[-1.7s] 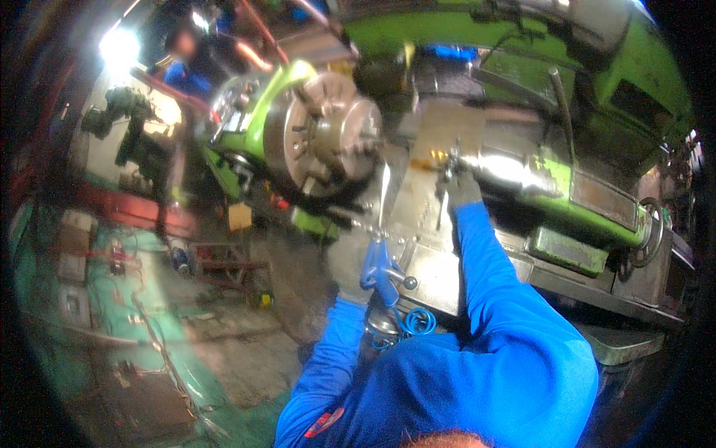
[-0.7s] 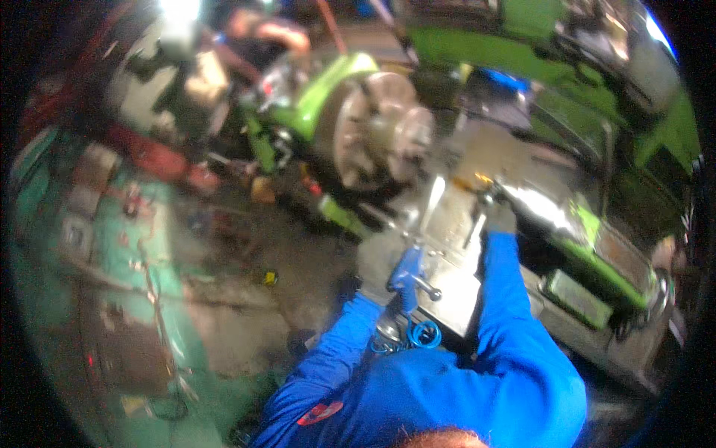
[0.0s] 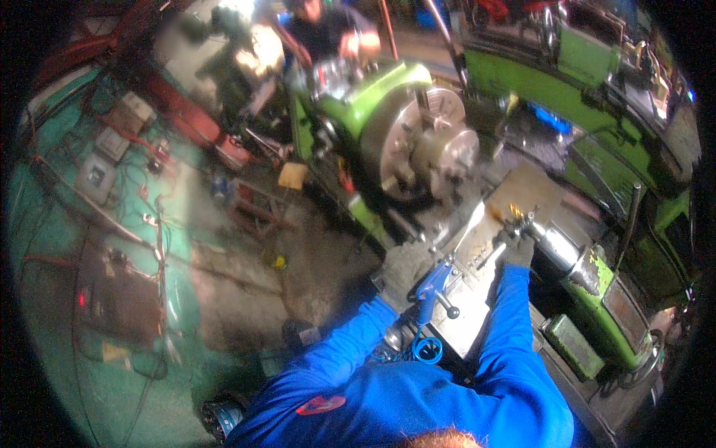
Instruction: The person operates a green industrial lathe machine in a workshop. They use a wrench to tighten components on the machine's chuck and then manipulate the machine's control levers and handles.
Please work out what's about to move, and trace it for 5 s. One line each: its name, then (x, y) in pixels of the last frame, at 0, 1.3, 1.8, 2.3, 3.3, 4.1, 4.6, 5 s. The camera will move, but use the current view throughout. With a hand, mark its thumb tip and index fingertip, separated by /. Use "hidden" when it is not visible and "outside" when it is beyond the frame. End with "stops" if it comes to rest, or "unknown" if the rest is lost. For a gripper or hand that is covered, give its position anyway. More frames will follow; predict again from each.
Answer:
left hand: (437, 261)/(431, 258) (431, 270)/(428, 263) (433, 267)/(420, 264) (436, 264)/(424, 259) (428, 265)/(427, 254) (441, 261)/(444, 251) (407, 312)/(410, 299) (539, 322)/(535, 309)
right hand: (524, 226)/(516, 220) (510, 234)/(505, 226) (519, 230)/(510, 225) (521, 234)/(509, 233) (503, 250)/(504, 239) (484, 376)/(495, 374) (560, 424)/(577, 425) (642, 308)/(660, 293)

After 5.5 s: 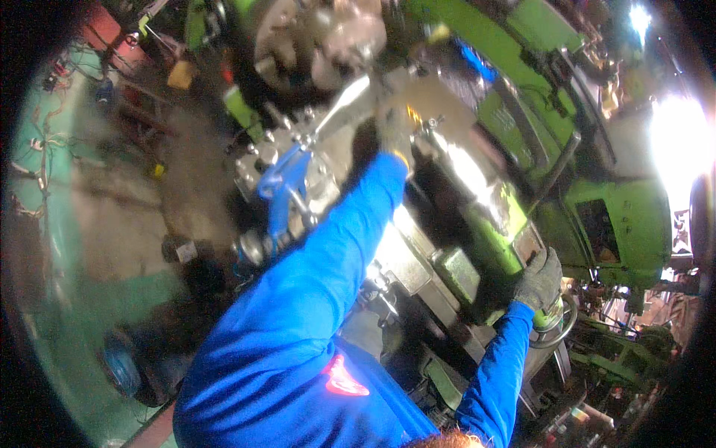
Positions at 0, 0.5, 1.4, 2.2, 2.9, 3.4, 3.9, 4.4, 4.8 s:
left hand: (410, 110)/(410, 110) (421, 110)/(417, 116) (411, 104)/(420, 120) (418, 107)/(424, 117) (418, 109)/(426, 121) (396, 115)/(403, 117) (419, 190)/(417, 183) (399, 248)/(389, 232) (397, 253)/(390, 237)
right hand: (539, 251)/(549, 251) (547, 256)/(553, 259) (548, 256)/(553, 260) (547, 256)/(554, 261) (547, 260)/(555, 261) (549, 262)/(556, 258) (538, 254)/(548, 249) (538, 247)/(548, 243) (538, 246)/(545, 247)

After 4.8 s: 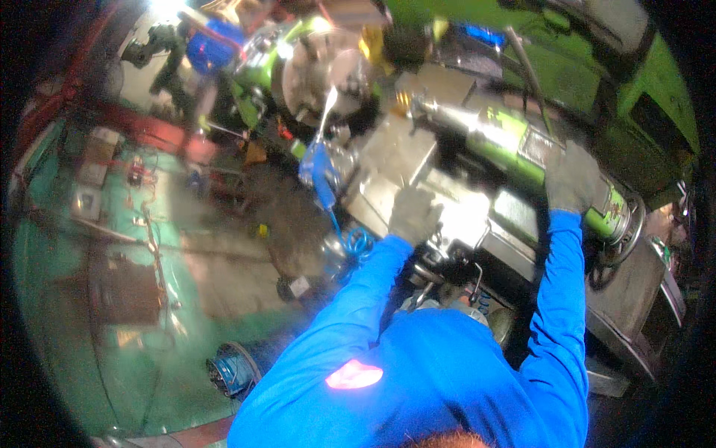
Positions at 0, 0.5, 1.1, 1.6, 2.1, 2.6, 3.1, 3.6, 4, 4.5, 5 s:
left hand: (440, 210)/(432, 200) (439, 195)/(433, 188) (396, 103)/(410, 99) (406, 92)/(418, 101) (409, 91)/(409, 97) (403, 86)/(405, 96) (406, 84)/(413, 94) (422, 117)/(425, 125) (434, 129)/(427, 120) (418, 103)/(409, 97) (423, 99)/(418, 103)
right hand: (557, 147)/(571, 148) (561, 126)/(574, 136) (574, 143)/(583, 147) (581, 147)/(591, 153) (582, 153)/(592, 155) (578, 148)/(589, 151) (579, 149)/(589, 154) (575, 144)/(584, 152) (572, 144)/(580, 152) (572, 144)/(577, 150) (568, 140)/(572, 151)

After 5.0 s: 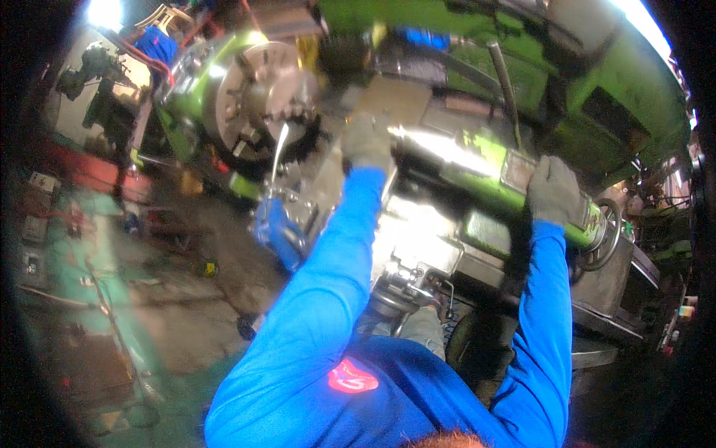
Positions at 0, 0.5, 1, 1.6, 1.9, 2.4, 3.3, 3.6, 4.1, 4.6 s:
left hand: (379, 120)/(372, 124) (379, 120)/(365, 117) (384, 111)/(360, 117) (384, 115)/(358, 121) (385, 114)/(363, 120) (378, 115)/(367, 115) (402, 102)/(395, 99) (397, 116)/(387, 110) (391, 118)/(382, 113) (365, 144)/(352, 149)
right hand: (546, 159)/(548, 167) (540, 159)/(542, 168) (532, 159)/(536, 171) (532, 163)/(535, 171) (533, 163)/(536, 171) (536, 160)/(541, 167) (552, 157)/(561, 159) (547, 157)/(555, 159) (546, 156)/(553, 158) (544, 154)/(550, 155)

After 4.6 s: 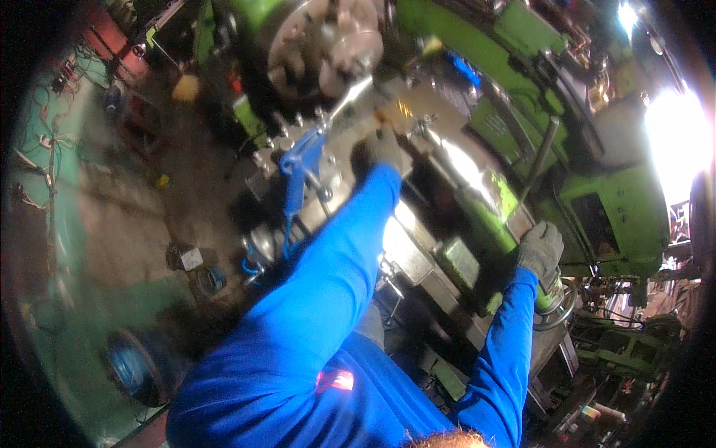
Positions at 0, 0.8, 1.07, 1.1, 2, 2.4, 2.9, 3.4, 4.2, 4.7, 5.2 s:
gold-tipped drill bit: (405, 111) (405, 111) (405, 111) (405, 111) (405, 111) (405, 111) (400, 107) (382, 98) (405, 279) (408, 330) (426, 355)
left hand: (405, 134)/(387, 132) (410, 110)/(403, 106) (403, 111)/(394, 102) (402, 109)/(393, 101) (416, 137)/(413, 130) (422, 122)/(422, 139) (411, 107)/(415, 115) (393, 94)/(396, 93) (402, 307)/(423, 286) (399, 337)/(409, 319) (410, 344)/(423, 325)
right hand: (542, 223)/(544, 226) (541, 225)/(542, 230) (540, 222)/(542, 228) (540, 221)/(542, 227) (543, 225)/(545, 229) (540, 226)/(544, 230) (543, 226)/(545, 231) (541, 226)/(543, 230) (535, 243)/(541, 235) (422, 354)/(404, 349) (422, 377)/(419, 364)

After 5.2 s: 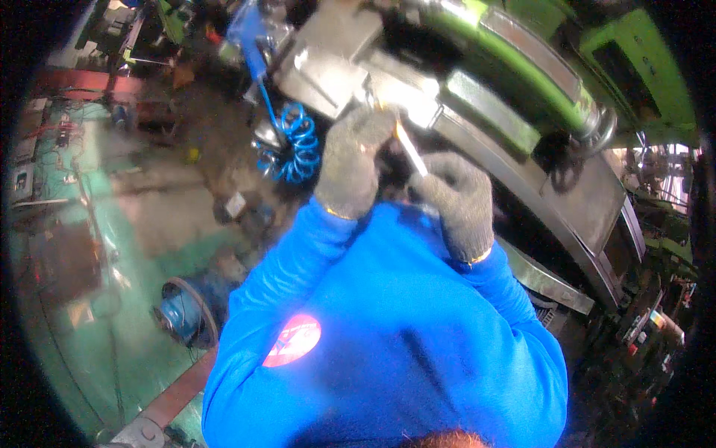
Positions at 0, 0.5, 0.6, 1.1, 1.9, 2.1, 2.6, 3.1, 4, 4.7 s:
gold-tipped drill bit: (407, 146) (418, 140) (416, 138) (412, 132) (422, 130) (422, 129) (421, 126) (420, 125) (422, 136) (422, 150)
left hand: (390, 143)/(399, 118) (407, 135)/(408, 108) (403, 120)/(405, 99) (400, 113)/(411, 100) (415, 122)/(414, 92) (411, 122)/(410, 92) (408, 123)/(410, 88) (403, 123)/(409, 92) (411, 129)/(405, 102) (407, 122)/(403, 112)
right hand: (417, 182)/(415, 174) (417, 187)/(423, 166) (417, 187)/(424, 166) (414, 183)/(420, 166) (421, 176)/(434, 156) (422, 173)/(440, 155) (422, 171)/(437, 165) (423, 173)/(442, 156) (430, 175)/(432, 159) (435, 187)/(424, 175)

